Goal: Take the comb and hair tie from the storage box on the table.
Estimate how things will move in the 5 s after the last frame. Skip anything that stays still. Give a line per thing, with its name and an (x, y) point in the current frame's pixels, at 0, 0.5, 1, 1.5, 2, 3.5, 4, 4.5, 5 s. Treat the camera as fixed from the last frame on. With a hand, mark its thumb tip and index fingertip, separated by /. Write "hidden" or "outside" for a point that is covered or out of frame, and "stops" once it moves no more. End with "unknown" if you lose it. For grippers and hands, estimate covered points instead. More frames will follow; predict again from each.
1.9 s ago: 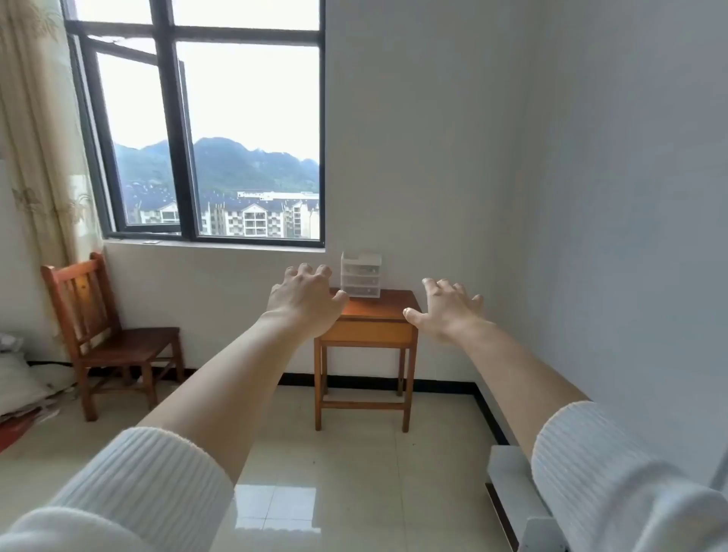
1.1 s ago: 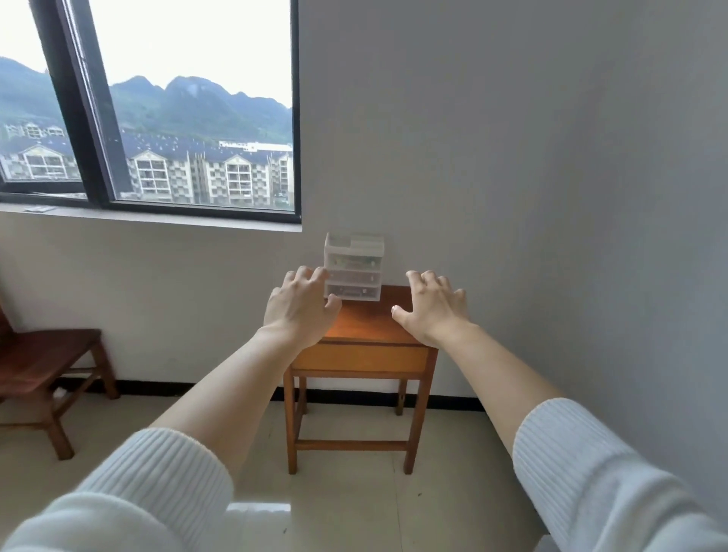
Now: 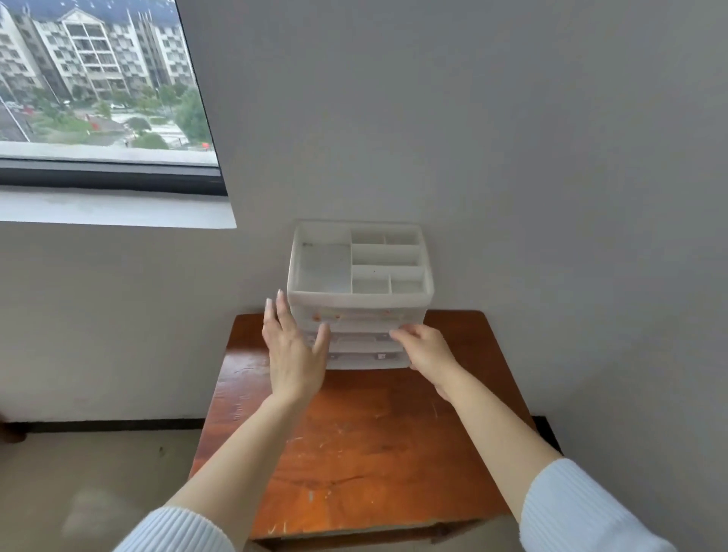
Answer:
translucent plastic drawer: (359, 318) (359, 319) (363, 335) (362, 345) stops
teal wide-tooth comb: hidden hidden (371, 315) (371, 315) (371, 315) (369, 315) (341, 303) (304, 320) (280, 319)
teal tail comb: hidden hidden (340, 308) (340, 308) (340, 308) (356, 311) (335, 297) (291, 310) (265, 316)
beige scrunchie: hidden hidden (356, 336) (356, 336) (356, 336) (377, 338) (391, 325) (349, 337) (355, 303)
yellow hair tie: hidden hidden (321, 325) (321, 325) (321, 325) (321, 325) (321, 325) (343, 346) (344, 310)
left hand: (323, 322)/(283, 289) (333, 318)/(333, 286) (320, 357)/(328, 350) (319, 369)/(327, 360) (343, 331)/(347, 315) (321, 319)/(331, 316) (320, 308)/(312, 304) (271, 328)/(261, 331) (258, 349)/(243, 361)
right hand: (390, 329)/(391, 330) (372, 320)/(361, 323) (382, 341)/(363, 362) (412, 357)/(399, 373) (391, 332)/(397, 354) (396, 330)/(398, 325) (397, 309)/(395, 311) (353, 343)/(358, 329) (357, 294)/(367, 297)

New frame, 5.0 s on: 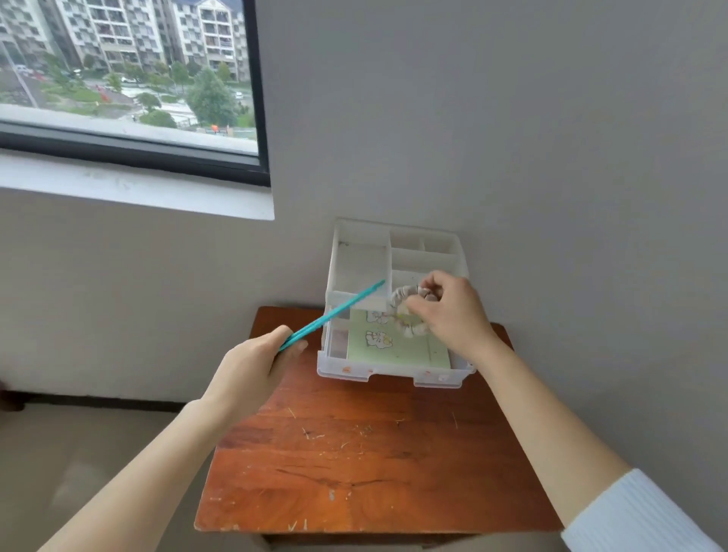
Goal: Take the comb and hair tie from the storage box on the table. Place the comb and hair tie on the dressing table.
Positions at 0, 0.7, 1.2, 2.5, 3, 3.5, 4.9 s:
teal wide-tooth comb: (330, 316) outside hidden hidden hidden hidden hidden
teal tail comb: (332, 314) outside hidden hidden hidden hidden hidden
beige scrunchie: (409, 308) outside hidden hidden hidden hidden hidden
yellow hair tie: (411, 316) outside hidden hidden hidden hidden hidden
left hand: (302, 344)/(284, 354) outside unknown
right hand: (407, 300)/(419, 304) outside unknown

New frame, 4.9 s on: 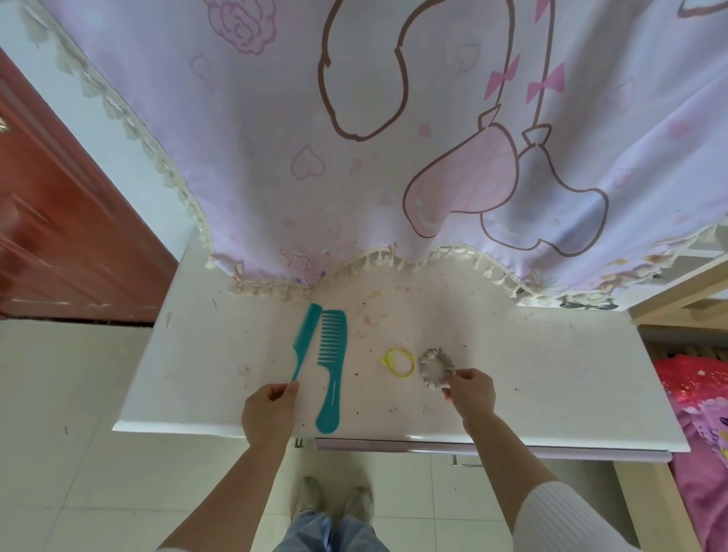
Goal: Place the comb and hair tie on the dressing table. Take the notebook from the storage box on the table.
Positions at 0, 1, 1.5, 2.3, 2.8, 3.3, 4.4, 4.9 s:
teal tail comb: (304, 345) (298, 363) stops
beige scrunchie: (436, 368) (422, 377) stops
left hand: (292, 381)/(292, 388) (370, 434)/(370, 426) outside unknown
right hand: (446, 379)/(446, 378) (432, 498)/(440, 498) unknown

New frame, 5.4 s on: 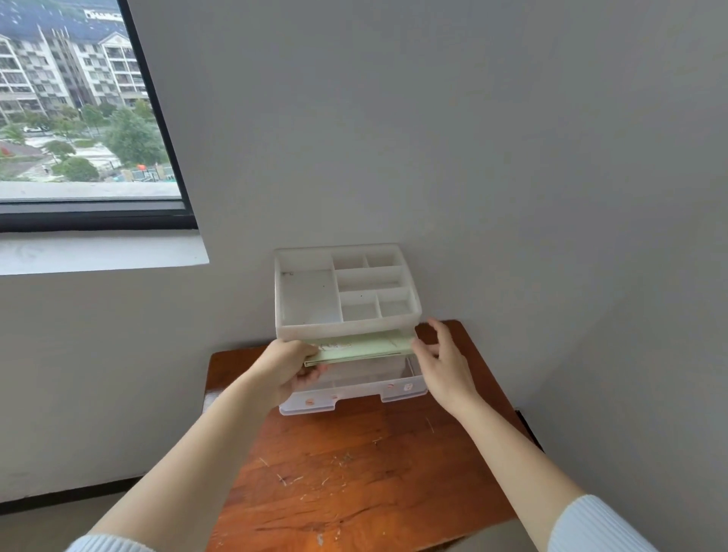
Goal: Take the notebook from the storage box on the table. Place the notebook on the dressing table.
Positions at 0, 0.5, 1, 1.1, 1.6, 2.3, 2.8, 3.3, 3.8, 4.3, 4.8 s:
translucent plastic drawer: (353, 380) (351, 361) (349, 340) (349, 342) (351, 363) hidden hidden hidden hidden hidden hidden
light green notebook: (359, 347) (338, 374) (324, 371) (324, 374) (277, 504) hidden hidden hidden hidden hidden hidden
left hand: (316, 352)/(322, 348) (282, 366)/(291, 372) (267, 367)/(283, 372) (266, 374)/(281, 377) (200, 543)/(217, 526) unknown
right hand: (414, 334)/(424, 317) (419, 359)/(417, 359) (399, 325)/(398, 333) (395, 326)/(393, 338) (320, 438)/(310, 446) unknown

